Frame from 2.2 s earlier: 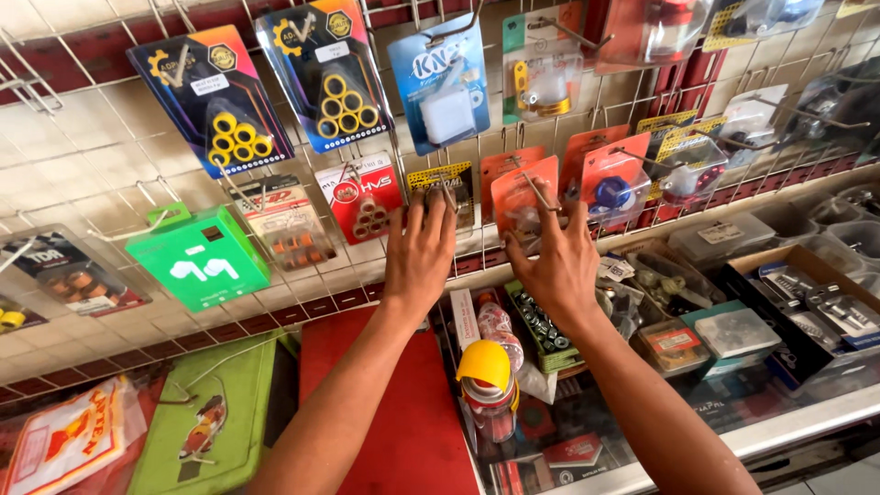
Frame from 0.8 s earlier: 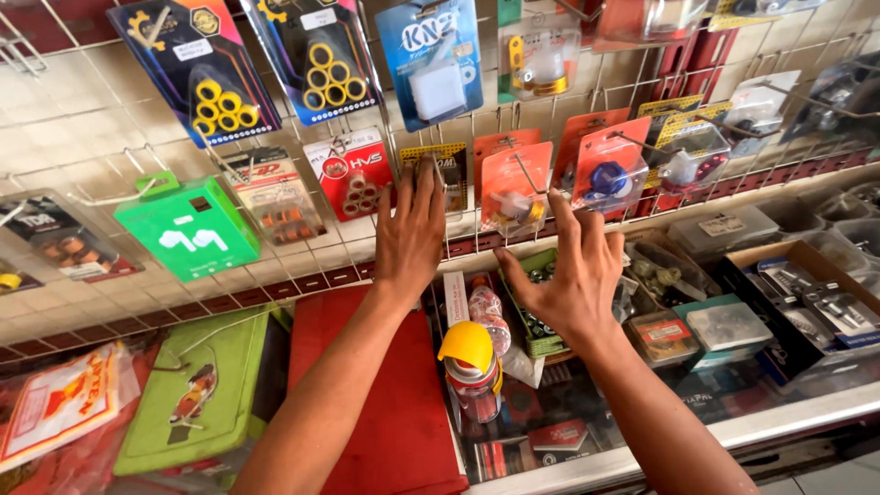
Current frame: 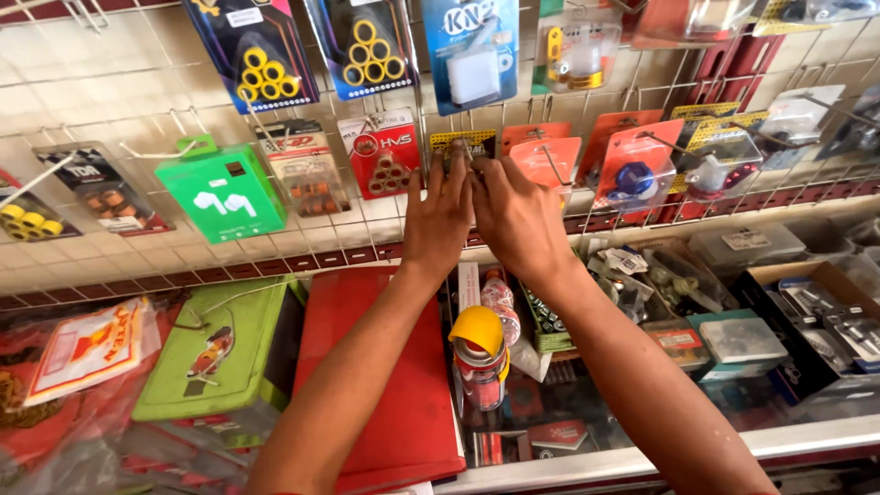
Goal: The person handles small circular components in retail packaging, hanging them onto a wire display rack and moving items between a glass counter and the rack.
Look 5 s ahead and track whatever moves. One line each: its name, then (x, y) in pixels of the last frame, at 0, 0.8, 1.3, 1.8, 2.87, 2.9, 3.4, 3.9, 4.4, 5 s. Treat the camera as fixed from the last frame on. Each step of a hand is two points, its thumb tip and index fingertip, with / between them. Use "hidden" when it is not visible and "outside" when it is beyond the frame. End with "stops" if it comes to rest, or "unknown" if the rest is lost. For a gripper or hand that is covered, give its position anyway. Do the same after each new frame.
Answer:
left hand: (458, 203)/(461, 162) (452, 223)/(457, 163) (500, 316)/(497, 257) (685, 440)/(698, 378) outside outside outside outside outside unknown
right hand: (474, 179)/(477, 168) (477, 212)/(490, 168) (564, 299)/(582, 272) (727, 430)/(770, 402) outside outside outside outside unknown

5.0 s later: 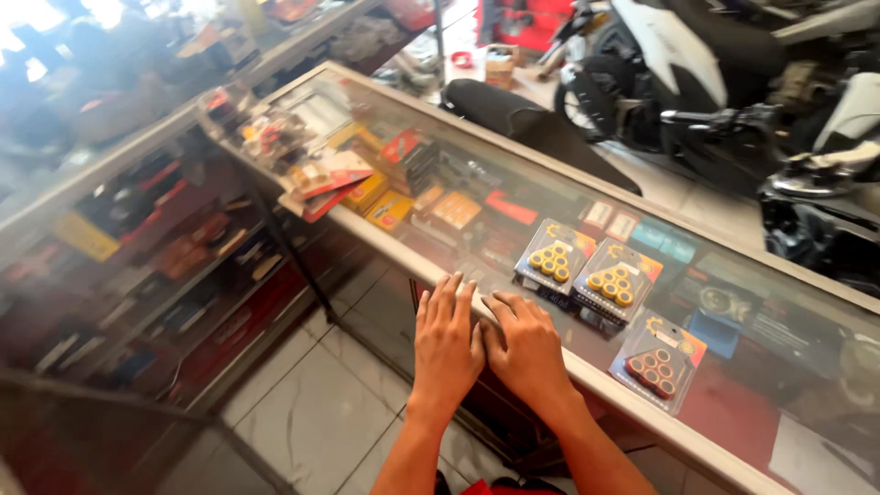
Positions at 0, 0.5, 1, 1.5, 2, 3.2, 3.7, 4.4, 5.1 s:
dark blister pack of yellow rollers: (554, 256) (554, 256) (538, 247) (532, 255) (515, 261) (381, 340) (340, 450) outside outside
left hand: (477, 326)/(472, 282) (502, 286)/(494, 254) (528, 252)/(508, 251) (520, 266)/(517, 264) (494, 272)/(501, 266) (362, 335)/(375, 325) (314, 440)/(331, 426) outside outside
right hand: (487, 325)/(488, 298) (507, 290)/(521, 258) (505, 304)/(521, 274) (506, 311)/(522, 279) (526, 243)/(548, 207) (372, 307)/(363, 294) (321, 409)/(315, 366) outside outside

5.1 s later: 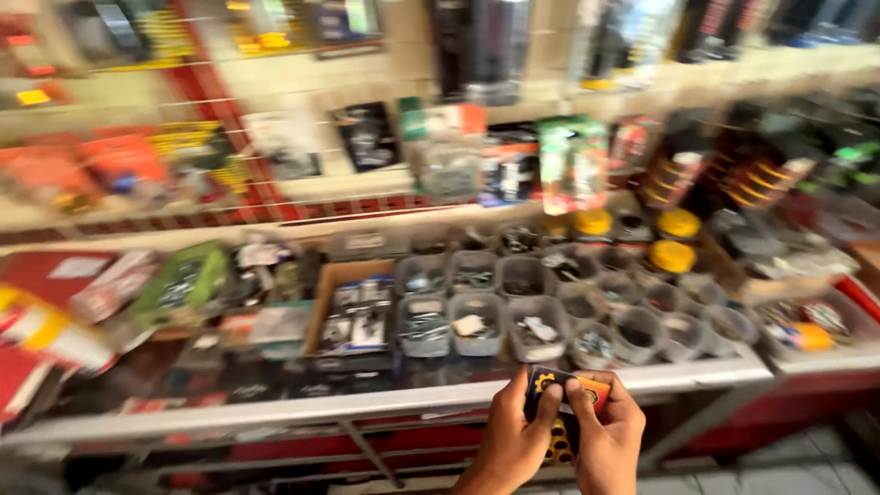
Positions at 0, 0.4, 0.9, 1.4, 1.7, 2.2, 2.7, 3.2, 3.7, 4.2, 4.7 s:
dark blister pack of yellow rollers: (564, 412) (426, 409) (154, 418) outside outside outside outside outside outside outside outside
left hand: (558, 387)/(552, 385) (390, 384)/(392, 373) (90, 395)/(108, 398) outside outside outside outside outside outside outside outside
right hand: (575, 382)/(574, 380) (434, 375)/(437, 372) (149, 385)/(154, 381) outside outside outside outside outside outside outside outside

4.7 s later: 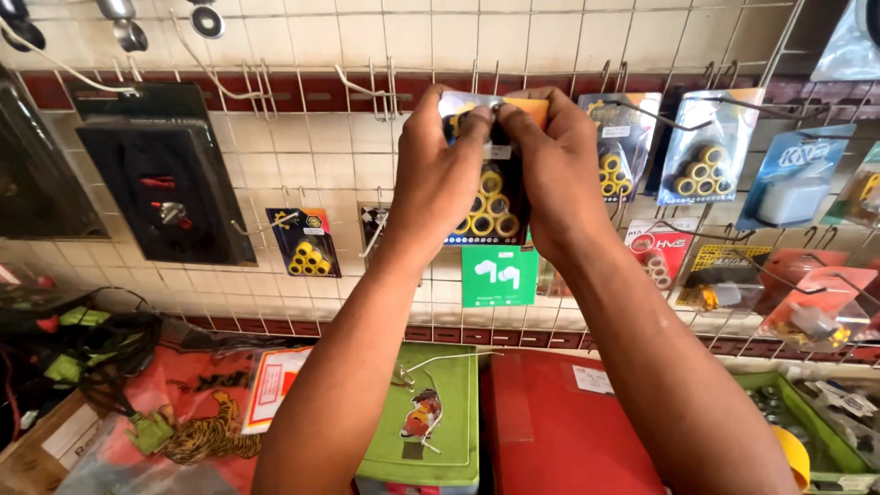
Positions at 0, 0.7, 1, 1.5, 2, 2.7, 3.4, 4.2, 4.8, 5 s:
dark blister pack of yellow rollers: (488, 169) (482, 147) (483, 144) (483, 145) (482, 140) (483, 143) (483, 143) hidden hidden hidden
left hand: (483, 110)/(478, 110) (476, 104)/(456, 104) (477, 104)/(450, 94) (477, 105)/(454, 95) (476, 110)/(453, 80) (487, 182)/(471, 129) (672, 354)/(678, 315) outside outside outside
right hand: (506, 106)/(505, 112) (502, 111)/(516, 98) (504, 120)/(521, 85) (501, 125)/(504, 92) (497, 127)/(503, 94) (530, 194)/(537, 155) (771, 419)/(785, 369) outside outside outside

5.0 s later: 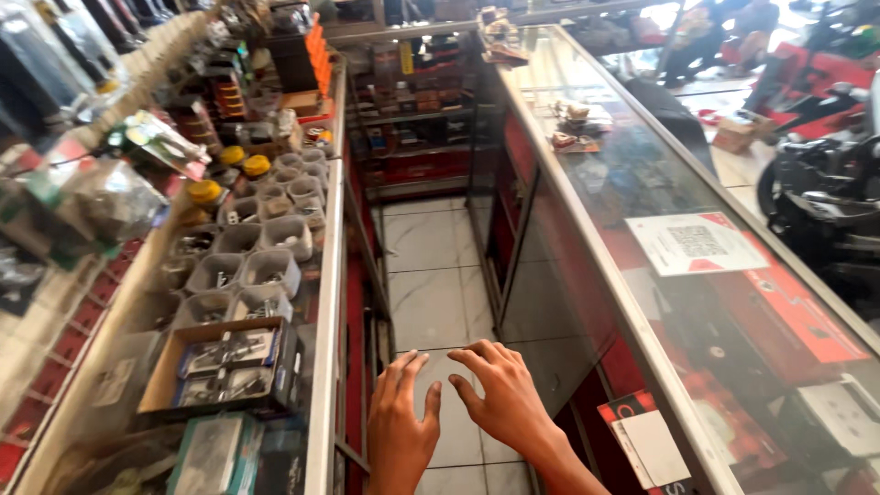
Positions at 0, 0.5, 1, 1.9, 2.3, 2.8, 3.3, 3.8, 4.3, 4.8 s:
dark blister pack of yellow rollers: (569, 110) (569, 110) (569, 110) (569, 110) (569, 110) (569, 110) (569, 110) (572, 108) (561, 107) (527, 93)
left hand: (436, 385)/(423, 356) (440, 324)/(432, 295) (480, 228)/(475, 208) (498, 145)/(500, 132) (494, 130)/(496, 118) (504, 119)/(508, 109) (531, 88)/(537, 81) (562, 108)/(564, 105) (564, 114)/(558, 114) (519, 88)/(524, 87)
right hand: (453, 379)/(452, 355) (457, 305)/(457, 290) (490, 217)/(491, 204) (504, 151)/(507, 141) (497, 137)/(502, 128) (508, 127)/(511, 117) (531, 98)/(539, 88) (534, 115)/(561, 104) (539, 107)/(558, 97) (529, 100)/(547, 96)

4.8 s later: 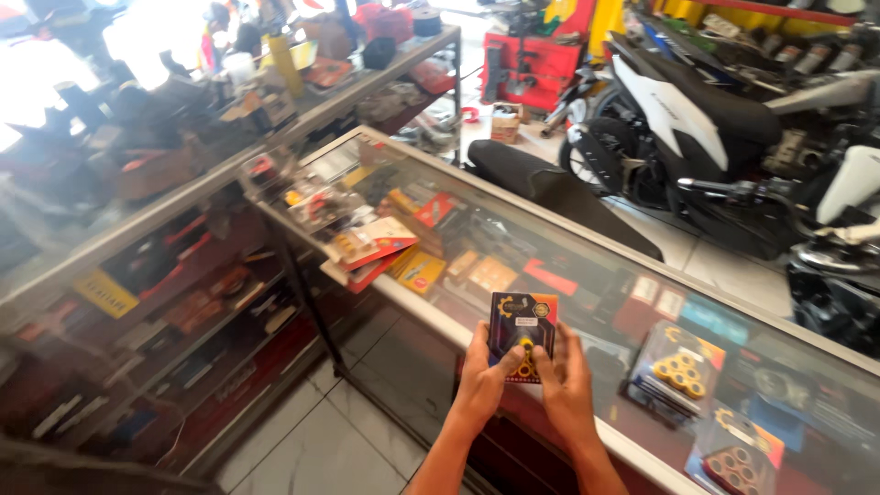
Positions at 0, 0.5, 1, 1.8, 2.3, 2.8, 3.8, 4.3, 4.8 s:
dark blister pack of yellow rollers: (523, 337) (428, 385) (356, 461) outside outside hidden hidden hidden hidden
left hand: (520, 347)/(513, 331) (410, 371)/(408, 358) (331, 431)/(338, 434) outside outside unknown
right hand: (536, 349)/(550, 321) (434, 395)/(442, 355) (367, 466)/(361, 425) outside outside outside unknown

